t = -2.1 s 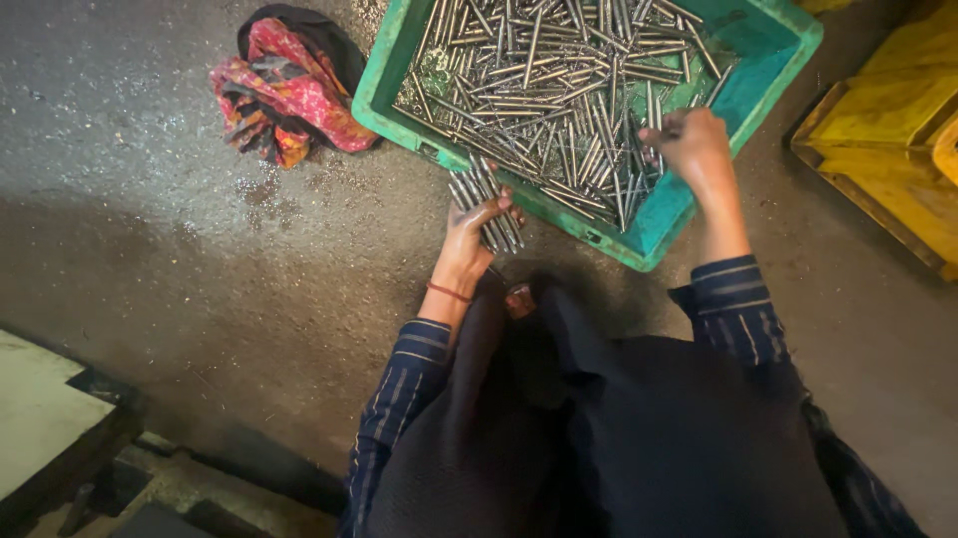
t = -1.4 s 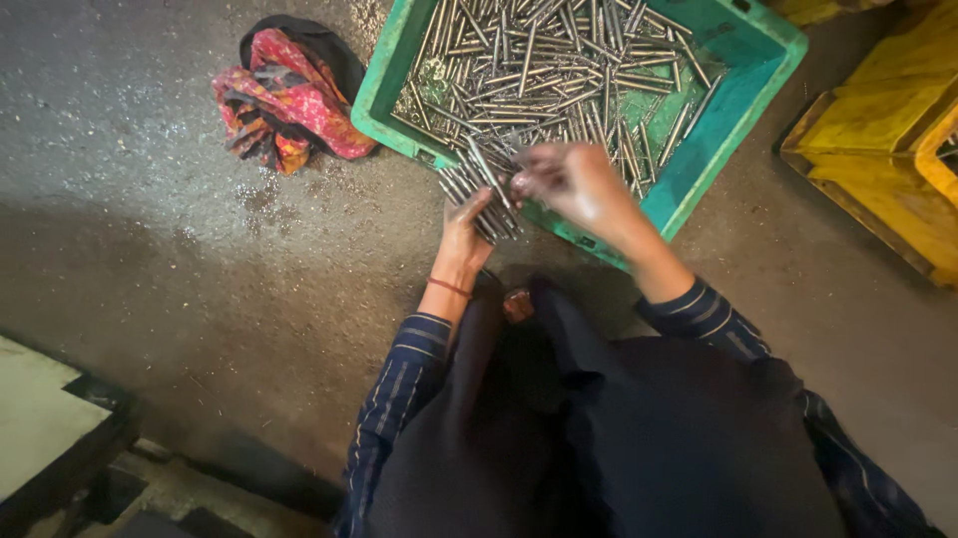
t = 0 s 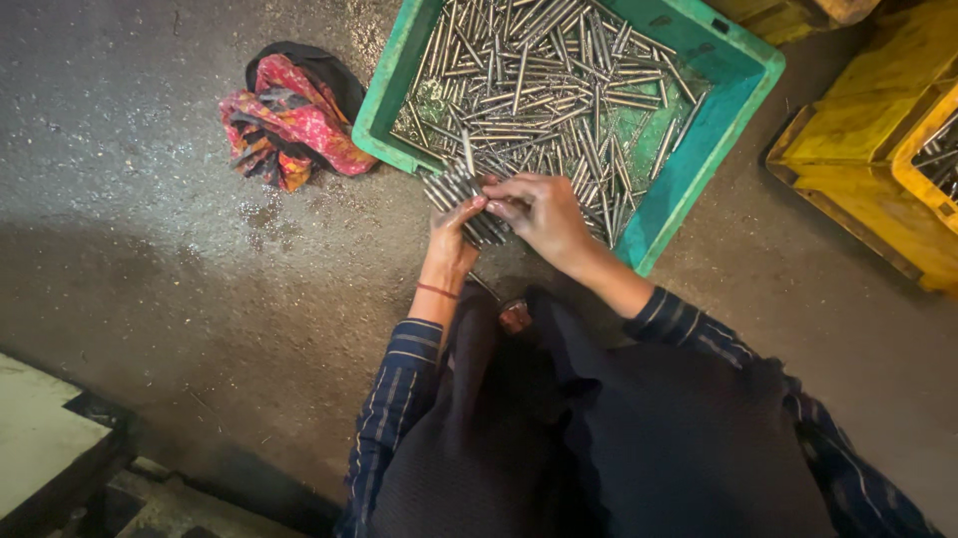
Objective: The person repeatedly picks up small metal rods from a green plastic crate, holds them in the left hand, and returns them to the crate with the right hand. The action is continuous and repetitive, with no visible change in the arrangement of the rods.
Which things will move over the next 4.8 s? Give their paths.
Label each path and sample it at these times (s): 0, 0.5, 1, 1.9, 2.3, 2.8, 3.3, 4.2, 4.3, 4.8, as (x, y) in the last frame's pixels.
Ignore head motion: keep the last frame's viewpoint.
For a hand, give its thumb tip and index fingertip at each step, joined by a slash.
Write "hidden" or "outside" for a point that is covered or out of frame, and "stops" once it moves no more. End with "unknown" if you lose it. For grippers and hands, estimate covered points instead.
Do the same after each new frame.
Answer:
bundle of metal rods: (465, 203) (464, 199) (456, 167) (464, 150) (468, 149) (467, 149) (502, 144) (702, 125) (774, 122) hidden
left hand: (480, 204)/(479, 185) (476, 196)/(483, 186) (473, 165)/(469, 152) (477, 145)/(471, 112) (486, 135)/(491, 125) (484, 145)/(486, 126) (529, 159)/(523, 110) (580, 31)/outside (555, 17)/outside (503, 58)/(478, 1)
right hand: (493, 203)/(487, 185) (626, 89)/(619, 56) (625, 81)/(637, 61) (504, 151)/(507, 155) (502, 148)/(503, 143) (513, 150)/(508, 140) (514, 119)/(511, 115) (754, 96)/(736, 73) (849, 94)/(829, 76) outside

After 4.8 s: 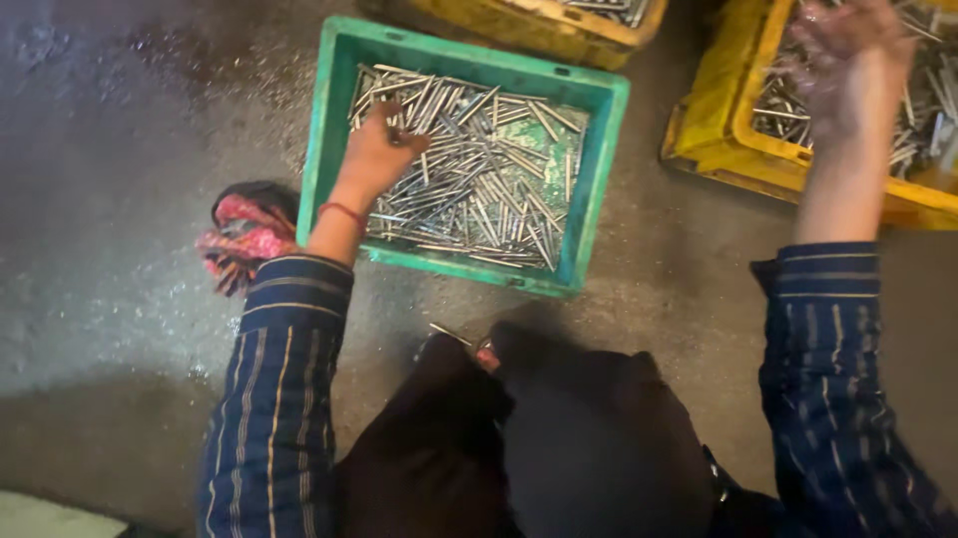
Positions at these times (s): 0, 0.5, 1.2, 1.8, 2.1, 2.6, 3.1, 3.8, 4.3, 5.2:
bundle of metal rods: hidden hidden (430, 197) (424, 216) (423, 218) (423, 220) (432, 229) (428, 209) (453, 204) (434, 213)
left hand: (427, 142)/(395, 106) (404, 182)/(410, 169) (383, 190)/(409, 175) (393, 179)/(411, 176) (392, 182)/(409, 180) (393, 185)/(408, 183) (415, 196)/(419, 185) (421, 193)/(420, 180) (468, 199)/(467, 172) (432, 197)/(432, 187)
right hand: (854, 12)/outside (506, 98)/(485, 85) (462, 190)/(464, 184) (508, 121)/(532, 100) (497, 132)/(511, 120) (551, 125)/(550, 83) (528, 168)/(530, 160) (554, 134)/(559, 124) (442, 167)/(442, 163) (535, 117)/(517, 100)

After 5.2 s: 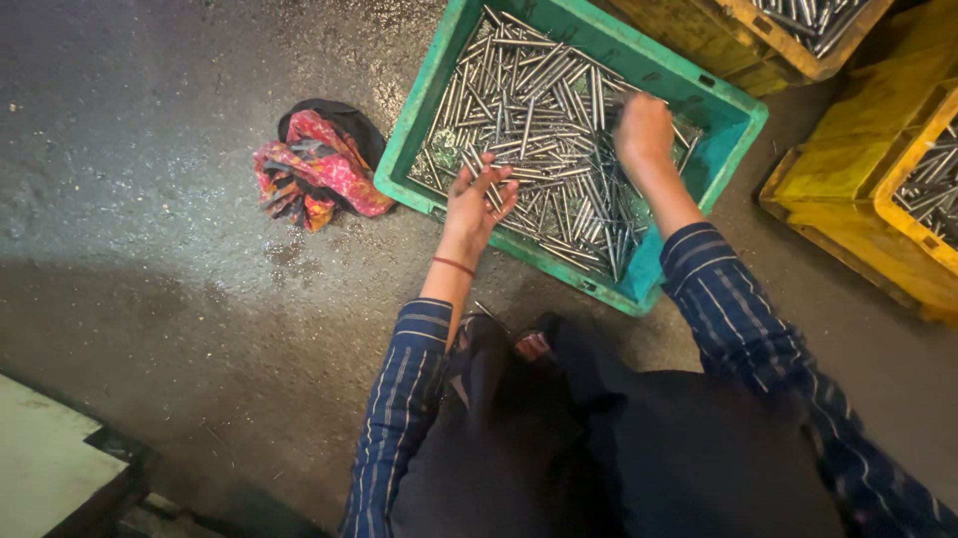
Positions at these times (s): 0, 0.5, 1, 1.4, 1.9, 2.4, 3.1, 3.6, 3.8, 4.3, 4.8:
bundle of metal rods: (486, 182) (487, 184) (493, 186) (482, 186) (483, 191) (481, 191) (483, 191) (463, 182) (445, 175) (476, 197) (478, 198)
left hand: (490, 165)/(491, 155) (488, 161)/(488, 159) (496, 168)/(500, 165) (486, 164)/(487, 170) (489, 165)/(488, 170) (489, 167)/(487, 174) (496, 165)/(491, 171) (481, 170)/(480, 174) (454, 153)/(449, 155) (474, 167)/(480, 179) (469, 164)/(479, 175)
right hand: (622, 114)/(608, 91) (623, 139)/(624, 142) (549, 156)/(543, 164) (586, 111)/(586, 104) (593, 109)/(604, 111) (574, 102)/(577, 100) (550, 106)/(554, 115) (606, 59)/(608, 67) (574, 88)/(567, 93) (559, 87)/(570, 89) (578, 122)/(582, 127)

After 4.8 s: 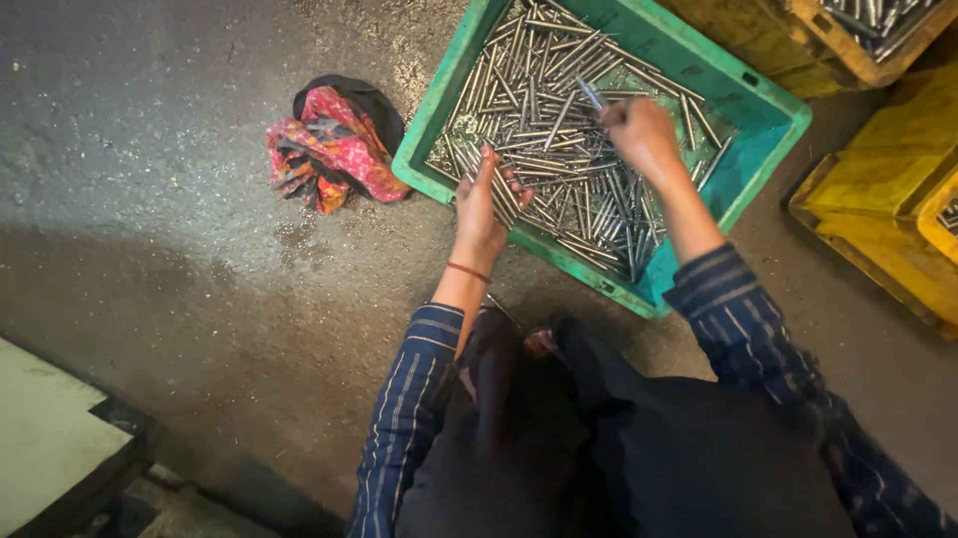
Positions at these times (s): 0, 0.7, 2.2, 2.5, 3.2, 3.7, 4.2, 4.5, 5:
left hand: (486, 150)/(496, 161) (506, 153)/(512, 152) (525, 165)/(520, 164) (524, 165)/(519, 164) (522, 170)/(510, 164) (523, 176)/(516, 171) (512, 175)/(515, 173) (530, 183)/(522, 181) (509, 172)/(514, 169)
right hand: (601, 112)/(605, 117) (553, 159)/(550, 148) (598, 141)/(590, 157) (582, 148)/(567, 165) (596, 157)/(592, 151) (639, 87)/(657, 100) (551, 132)/(546, 139) (562, 117)/(560, 106) (548, 136)/(556, 148)

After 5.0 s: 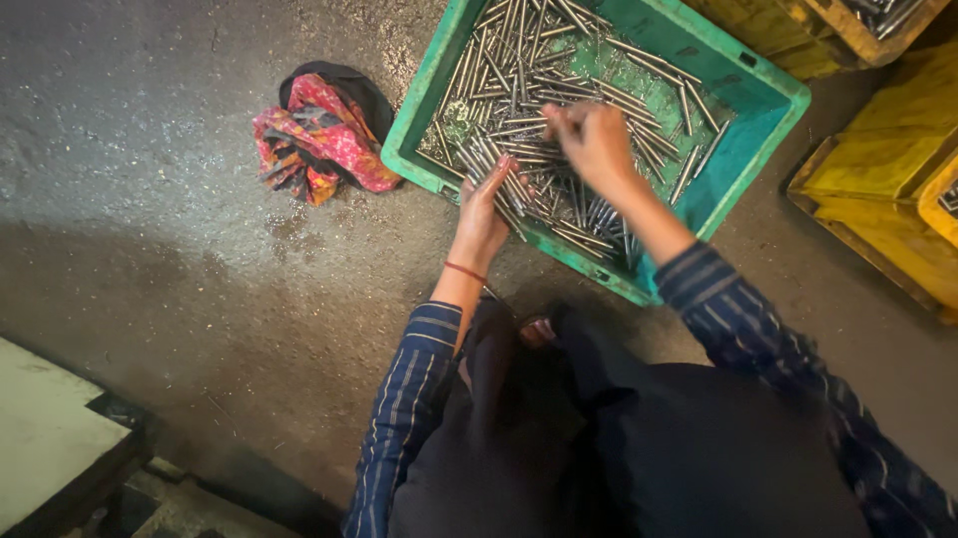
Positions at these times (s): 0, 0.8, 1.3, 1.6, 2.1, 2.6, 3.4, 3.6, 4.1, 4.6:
left hand: (504, 160)/(509, 157) (515, 160)/(514, 156) (506, 166)/(511, 150) (525, 174)/(516, 160) (519, 187)/(522, 164) (521, 176)/(517, 156) (521, 169)/(513, 154) (517, 171)/(508, 152) (516, 176)/(515, 166) (521, 178)/(515, 166)
right hand: (543, 122)/(551, 135) (569, 158)/(585, 151) (533, 180)/(531, 174) (558, 130)/(552, 121) (567, 131)/(578, 108) (581, 127)/(575, 115) (553, 123)/(571, 125) (558, 105)/(565, 114) (553, 67)/(561, 61) outside/(580, 11)

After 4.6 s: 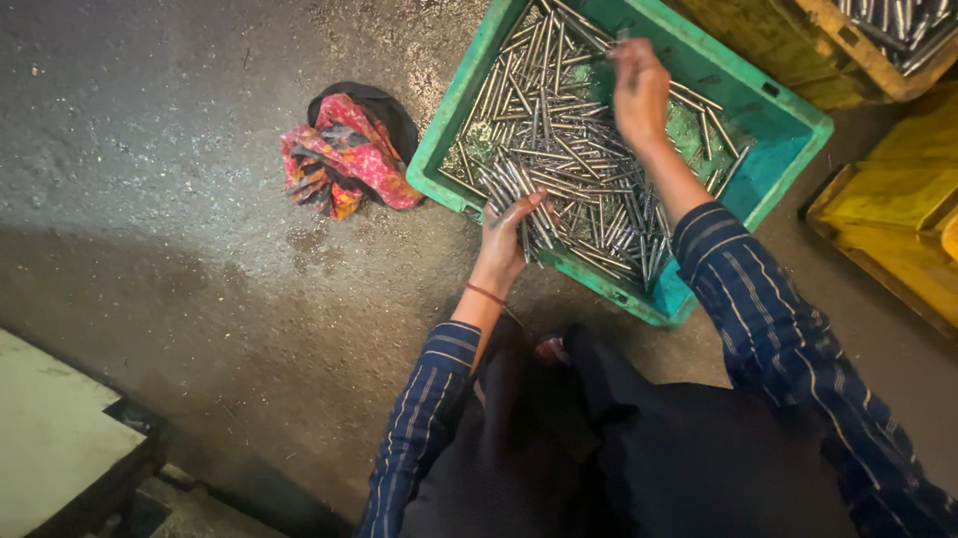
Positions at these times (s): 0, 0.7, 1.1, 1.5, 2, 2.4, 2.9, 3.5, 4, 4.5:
bundle of metal rods: (516, 202) (526, 208) (525, 208) (521, 199) (511, 201) (526, 212) (537, 221) (521, 206) (510, 197) (508, 199)
small handful of metal rods: hidden (583, 48) (579, 59) (539, 129) hidden hidden hidden hidden hidden hidden
small handful of metal rods: hidden hidden hidden hidden hidden hidden hidden (633, 66) (545, 163) hidden
left hand: (538, 196)/(531, 184) (547, 213)/(543, 199) (546, 210)/(540, 200) (514, 195)/(526, 179) (512, 184)/(522, 177) (539, 210)/(537, 189) (553, 222)/(548, 204) (533, 205)/(529, 179) (507, 184)/(524, 175) (521, 198)/(519, 182)
right hand: (609, 25)/(601, 35) (555, 52)/(585, 49) (553, 53)/(580, 48) (553, 164)/(555, 156) (535, 208)/(528, 192) (543, 41)/(557, 45) (538, 57)/(551, 53) (670, 13)/(644, 23) (544, 176)/(548, 173) (643, 104)/(633, 88)

